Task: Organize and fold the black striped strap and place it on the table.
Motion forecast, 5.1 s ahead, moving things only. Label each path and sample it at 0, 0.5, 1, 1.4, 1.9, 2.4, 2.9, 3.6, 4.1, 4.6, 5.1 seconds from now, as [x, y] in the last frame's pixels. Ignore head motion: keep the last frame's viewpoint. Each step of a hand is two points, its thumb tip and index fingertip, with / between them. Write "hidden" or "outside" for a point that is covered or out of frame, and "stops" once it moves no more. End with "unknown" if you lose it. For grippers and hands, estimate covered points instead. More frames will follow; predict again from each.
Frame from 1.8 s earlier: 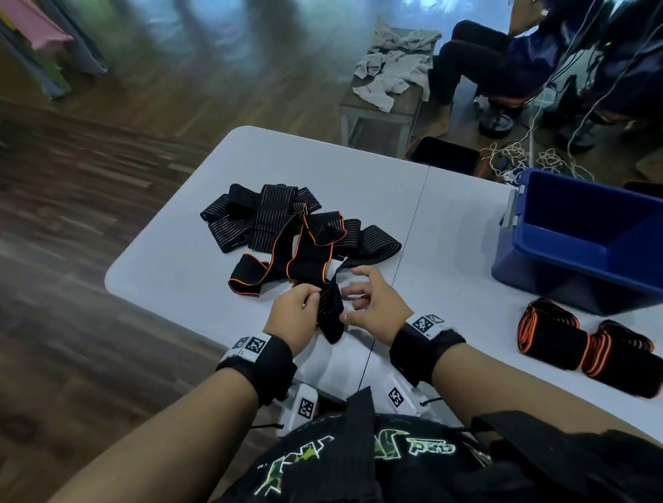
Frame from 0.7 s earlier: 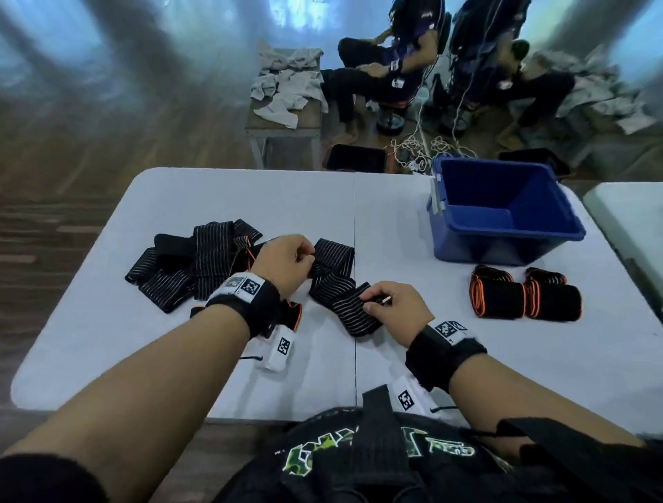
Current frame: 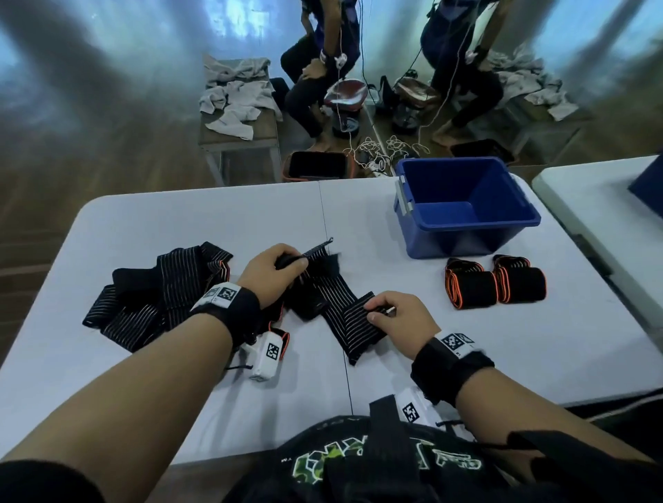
black striped strap: [331, 296] [330, 296] [342, 301] [349, 291] [343, 295] [361, 302] [368, 286] [430, 191] [407, 212] [371, 265] [359, 311]
left hand: [305, 261]/[301, 260] [280, 301]/[287, 272] [328, 309]/[329, 292] [330, 295]/[326, 293] [319, 285]/[335, 275] [345, 280]/[355, 270] [342, 248]/[361, 246] [382, 77]/[382, 41] [372, 144]/[386, 93] [331, 174]/[335, 144] [328, 233]/[331, 218]
right hand: [370, 316]/[367, 311] [370, 315]/[366, 310] [378, 328]/[374, 313] [374, 300]/[379, 283] [358, 294]/[346, 284] [364, 282]/[378, 265] [380, 252]/[390, 238] [440, 89]/[451, 49] [410, 152]/[419, 125] [390, 368]/[373, 338] [387, 397]/[389, 382]

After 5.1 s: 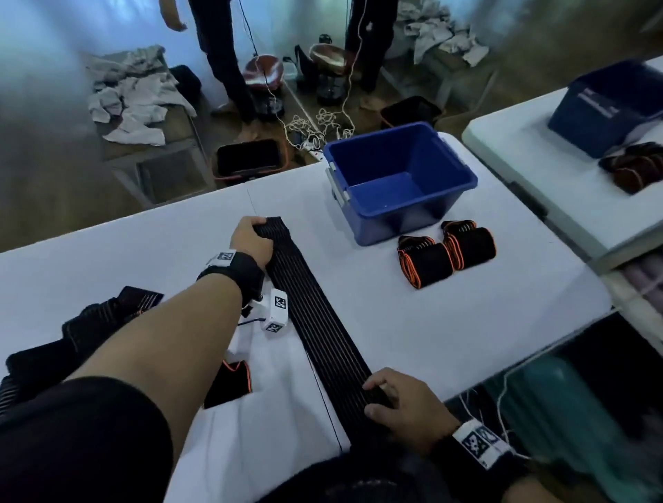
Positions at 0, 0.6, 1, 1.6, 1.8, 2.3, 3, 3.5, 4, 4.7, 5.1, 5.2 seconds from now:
black striped strap: [319, 322] [313, 320] [309, 316] [308, 308] [309, 309] [312, 311] [311, 311] [309, 305] [312, 320] [310, 311] [312, 320] [313, 320]
left hand: [267, 242]/[266, 224] [270, 237]/[257, 222] [309, 408]/[326, 381] [314, 381]/[312, 417] [314, 377]/[315, 409] [323, 380]/[312, 391] [336, 404]/[325, 363] [322, 382]/[309, 358] [312, 369]/[301, 370] [320, 384]/[313, 363] [310, 364]/[310, 398] [310, 363]/[311, 395]
right hand: [367, 408]/[365, 392] [371, 423]/[349, 376] [377, 408]/[346, 384] [351, 374]/[371, 390] [347, 371]/[371, 377] [350, 375]/[362, 356] [348, 398]/[350, 369] [348, 363]/[345, 345] [349, 360]/[354, 355] [350, 365]/[342, 354] [338, 347]/[371, 359] [338, 348]/[369, 359]

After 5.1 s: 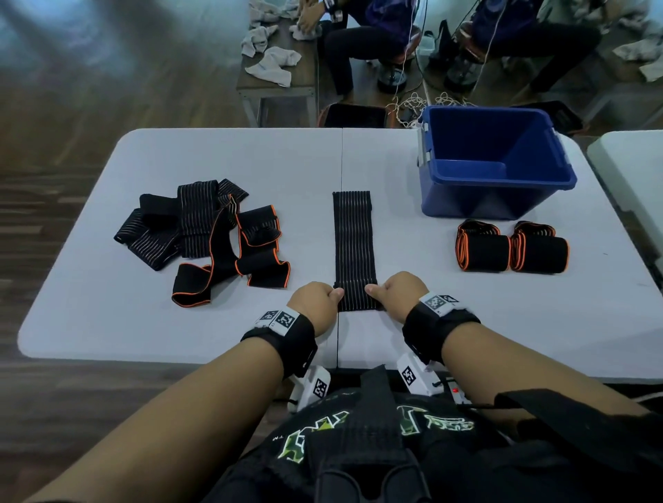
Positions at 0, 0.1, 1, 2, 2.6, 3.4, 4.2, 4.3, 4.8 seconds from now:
black striped strap: [354, 252] [355, 252] [358, 252] [362, 261] [362, 260] [367, 268] [367, 267] [368, 265] [368, 260]
left hand: [339, 287]/[328, 310] [339, 286]/[330, 309] [339, 307]/[348, 289] [347, 279]/[344, 281] [358, 283]/[348, 268] [354, 270]/[340, 295] [344, 288]/[355, 266] [348, 290]/[355, 265] [351, 255]/[344, 277]
right hand: [368, 285]/[392, 304] [367, 286]/[390, 305] [359, 307]/[369, 290] [379, 285]/[378, 276] [377, 292]/[374, 273] [377, 274]/[394, 301] [373, 279]/[381, 274] [373, 296]/[380, 270] [390, 266]/[389, 281]

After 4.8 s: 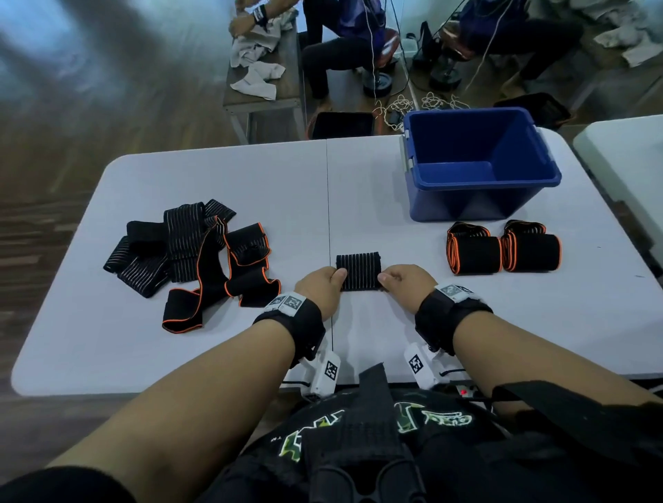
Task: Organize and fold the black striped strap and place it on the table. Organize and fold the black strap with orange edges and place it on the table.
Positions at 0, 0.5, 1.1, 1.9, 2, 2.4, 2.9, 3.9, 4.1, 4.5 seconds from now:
black striped strap: [358, 271] [359, 276] [415, 255] stops
black strap with orange edges: [225, 284] [225, 284] [225, 284] [225, 284] [225, 284] [229, 281] [224, 288] [186, 298] [203, 280] [228, 217]
left hand: [341, 268]/[335, 291] [342, 267]/[333, 277] [396, 258]/[390, 252] [262, 321]/[258, 305] [261, 322]/[256, 301] [260, 293]/[264, 290] [199, 320]/[190, 323] [124, 260]/[129, 252] [134, 243]/[142, 224] [159, 152]/[153, 140]
right hand: [381, 276]/[381, 290] [381, 273]/[393, 292] [433, 271]/[436, 259] [356, 306]/[355, 306] [345, 309]/[344, 309] [308, 307]/[304, 288] [265, 301]/[266, 306] [228, 252]/[223, 255] [234, 209]/[223, 213] [251, 157]/[239, 158]

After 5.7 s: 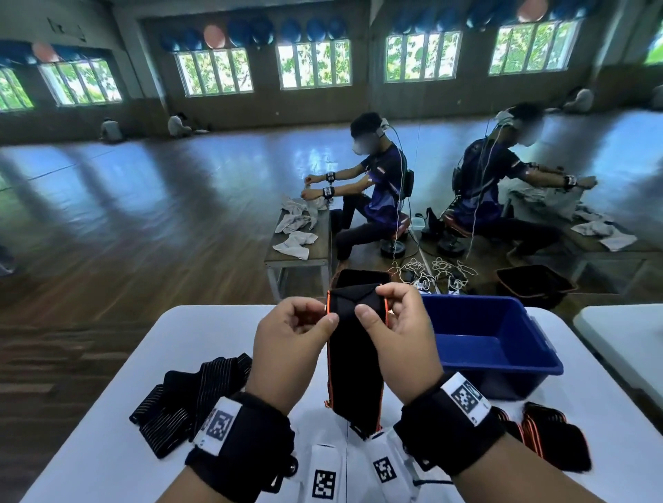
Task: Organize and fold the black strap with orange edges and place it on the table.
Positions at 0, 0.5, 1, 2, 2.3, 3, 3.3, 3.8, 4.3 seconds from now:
black strap with orange edges: [355, 358] [363, 397] [357, 350] [334, 433] [335, 429] stops
left hand: [332, 316]/[323, 310] [339, 338]/[337, 324] [334, 289]/[332, 284] outside [301, 448]/[298, 461] [315, 364]/[317, 369] [304, 396]/[309, 393] outside/[328, 497] [323, 489]/[316, 486]
right hand: [360, 309]/[374, 291] [377, 323]/[378, 309] [364, 290]/[364, 274] outside [359, 444]/[367, 445] [352, 383]/[350, 367] [362, 410]/[354, 399] outside/[350, 491] [356, 488]/[364, 477]

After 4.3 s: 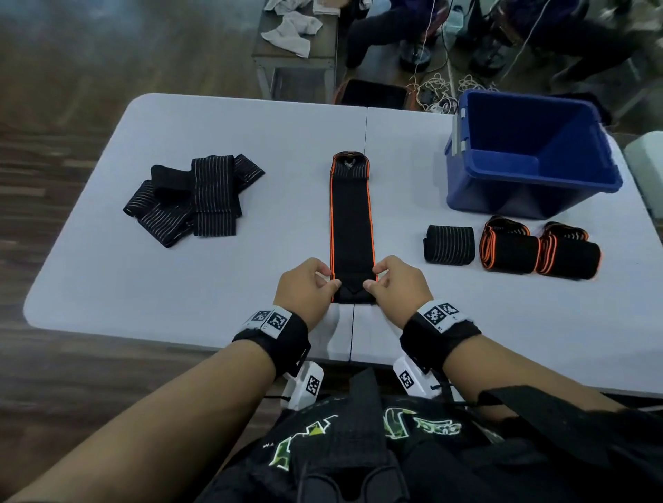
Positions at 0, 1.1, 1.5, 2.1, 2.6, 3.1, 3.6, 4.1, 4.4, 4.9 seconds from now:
left hand: [336, 279]/[329, 277] [336, 284]/[336, 266] [332, 273]/[326, 271] [337, 273]/[337, 274] [344, 274]/[336, 248] [342, 257]/[331, 259] [337, 259]/[339, 257] [326, 280]/[341, 249] [339, 263]/[340, 229] [336, 227]/[337, 235]
right hand: [367, 280]/[375, 273] [368, 286]/[366, 286] [366, 269]/[388, 293] [372, 272]/[374, 271] [366, 278]/[370, 277] [364, 255]/[393, 270] [367, 256]/[379, 241] [365, 272]/[367, 245] [372, 262]/[368, 234] [376, 233]/[379, 252]

